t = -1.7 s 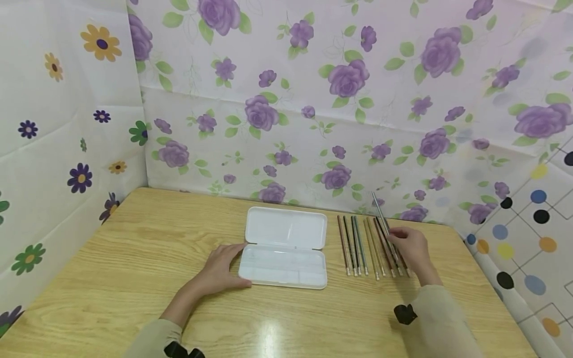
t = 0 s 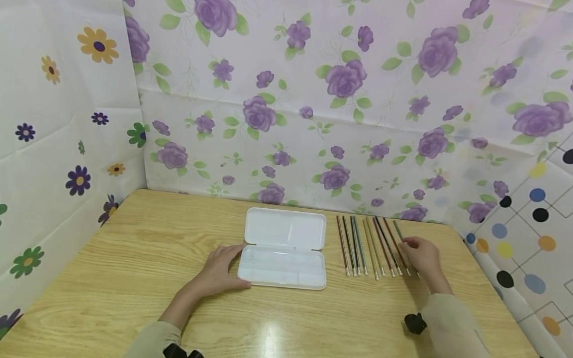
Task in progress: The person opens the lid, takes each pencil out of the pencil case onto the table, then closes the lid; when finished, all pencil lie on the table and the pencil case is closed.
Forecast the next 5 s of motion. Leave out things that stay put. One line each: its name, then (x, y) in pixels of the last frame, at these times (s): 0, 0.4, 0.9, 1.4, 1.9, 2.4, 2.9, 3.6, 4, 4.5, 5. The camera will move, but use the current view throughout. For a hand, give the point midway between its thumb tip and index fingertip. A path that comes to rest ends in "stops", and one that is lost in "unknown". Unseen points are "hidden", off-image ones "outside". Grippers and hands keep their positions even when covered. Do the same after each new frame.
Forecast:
white plastic pencil case: (284, 249) (284, 249) (284, 249) (284, 251) (284, 252) (282, 264) stops
right hand: (395, 240) (358, 231) (322, 224) (318, 217) (318, 221) (315, 247) (307, 266) (305, 274) (286, 266) (281, 272) (277, 276)

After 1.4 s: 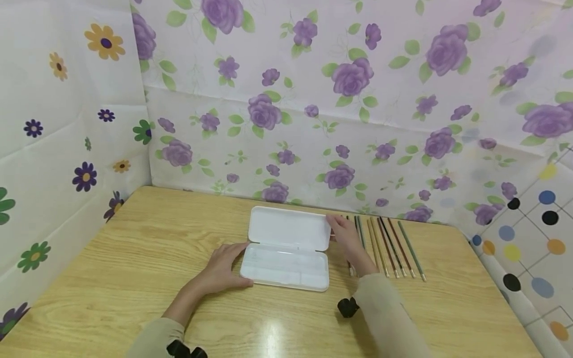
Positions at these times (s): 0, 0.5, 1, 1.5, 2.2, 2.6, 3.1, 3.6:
white plastic pencil case: (287, 250) (288, 251) (285, 263) stops
right hand: (322, 216) (322, 221) (319, 246) (311, 266) (308, 274) (290, 265) (285, 272) (280, 275)

